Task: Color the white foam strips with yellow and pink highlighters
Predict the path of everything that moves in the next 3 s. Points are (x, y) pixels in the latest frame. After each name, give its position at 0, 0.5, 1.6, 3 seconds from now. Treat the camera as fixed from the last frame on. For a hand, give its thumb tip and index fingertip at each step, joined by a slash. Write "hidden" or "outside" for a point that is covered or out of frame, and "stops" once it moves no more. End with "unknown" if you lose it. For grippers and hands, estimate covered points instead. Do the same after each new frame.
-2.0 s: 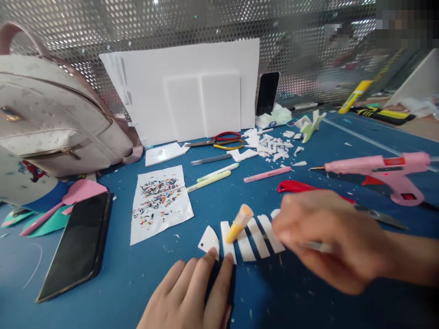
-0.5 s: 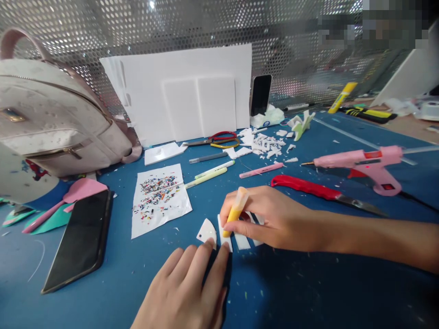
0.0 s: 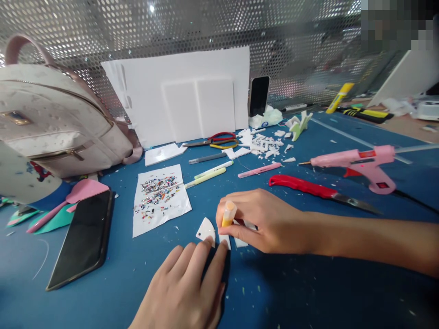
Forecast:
yellow highlighter with clear cap: (228, 217) (246, 200) (243, 208) (243, 207)
left hand: (216, 275)/(227, 243) (217, 276)/(232, 245) (237, 297)/(242, 256) (235, 296)/(243, 255)
right hand: (221, 228)/(225, 232) (240, 212)/(243, 212) (236, 219)/(245, 221) (250, 152)/(247, 155)

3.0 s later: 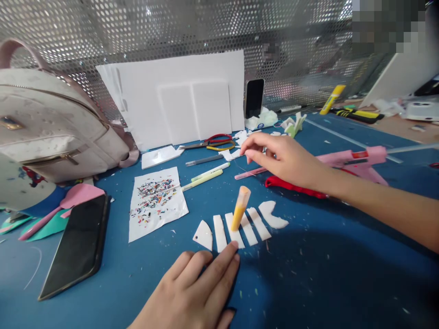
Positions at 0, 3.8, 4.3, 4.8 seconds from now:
yellow highlighter with clear cap: (239, 209) (252, 212) (271, 214) (279, 227)
right hand: (245, 155)/(243, 157) (269, 236)/(257, 241) (299, 233)/(291, 245) (261, 167)/(254, 165)

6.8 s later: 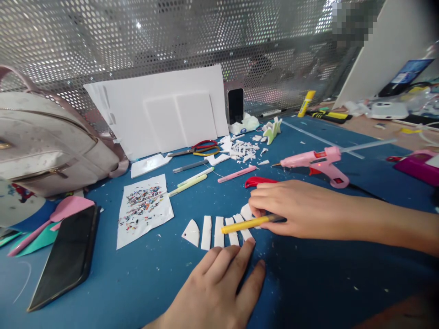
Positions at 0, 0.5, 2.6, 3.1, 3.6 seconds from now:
yellow highlighter with clear cap: (254, 223) (252, 225) (242, 225) stops
left hand: (267, 313)/(264, 261) (261, 301)/(264, 261) unknown
right hand: (267, 220)/(271, 222) (258, 226)/(248, 228) (254, 222)/(239, 222) stops

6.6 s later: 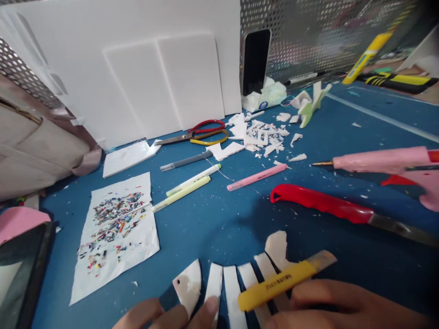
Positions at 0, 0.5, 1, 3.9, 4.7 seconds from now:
yellow highlighter with clear cap: hidden (284, 277) (256, 250) (238, 233) (237, 234)

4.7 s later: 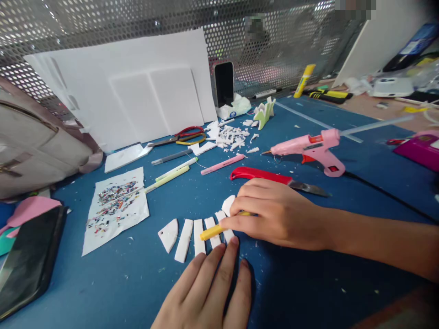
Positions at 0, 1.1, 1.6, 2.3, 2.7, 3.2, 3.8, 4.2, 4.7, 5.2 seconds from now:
left hand: (237, 298)/(245, 265) (241, 306)/(244, 265) (234, 295)/(240, 266) (197, 250)/(195, 207) (187, 250)/(204, 225) (195, 262)/(208, 248) (183, 252)/(201, 246) (187, 259)/(204, 244) (211, 282)/(226, 241) (214, 283)/(226, 243)
right hand: (237, 223)/(224, 224) (238, 223)/(224, 228) (245, 216)/(223, 214) (242, 206)/(225, 208) (237, 225)/(227, 222) (236, 222)/(228, 221) (236, 225)/(227, 222) (232, 227)/(226, 221) (226, 227)/(216, 223) (224, 224)/(218, 223)

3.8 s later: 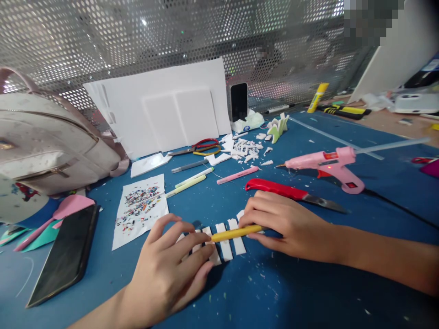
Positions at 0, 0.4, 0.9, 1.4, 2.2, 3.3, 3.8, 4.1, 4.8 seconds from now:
yellow highlighter with clear cap: (244, 231) (245, 232) (242, 232) (242, 232) (241, 231) (235, 234) (234, 235) (241, 233) (239, 233)
left hand: (204, 254)/(220, 250) (208, 260)/(223, 249) (228, 287)/(242, 248) (231, 288)/(243, 250) (230, 286)/(242, 250) stops
right hand: (252, 234)/(243, 231) (248, 236)/(242, 230) (242, 235)/(233, 231) (240, 232)/(234, 231) (239, 234)/(231, 230) (240, 232)/(241, 238) (240, 231)/(242, 239) (241, 233)/(238, 234) (245, 232)/(235, 232)

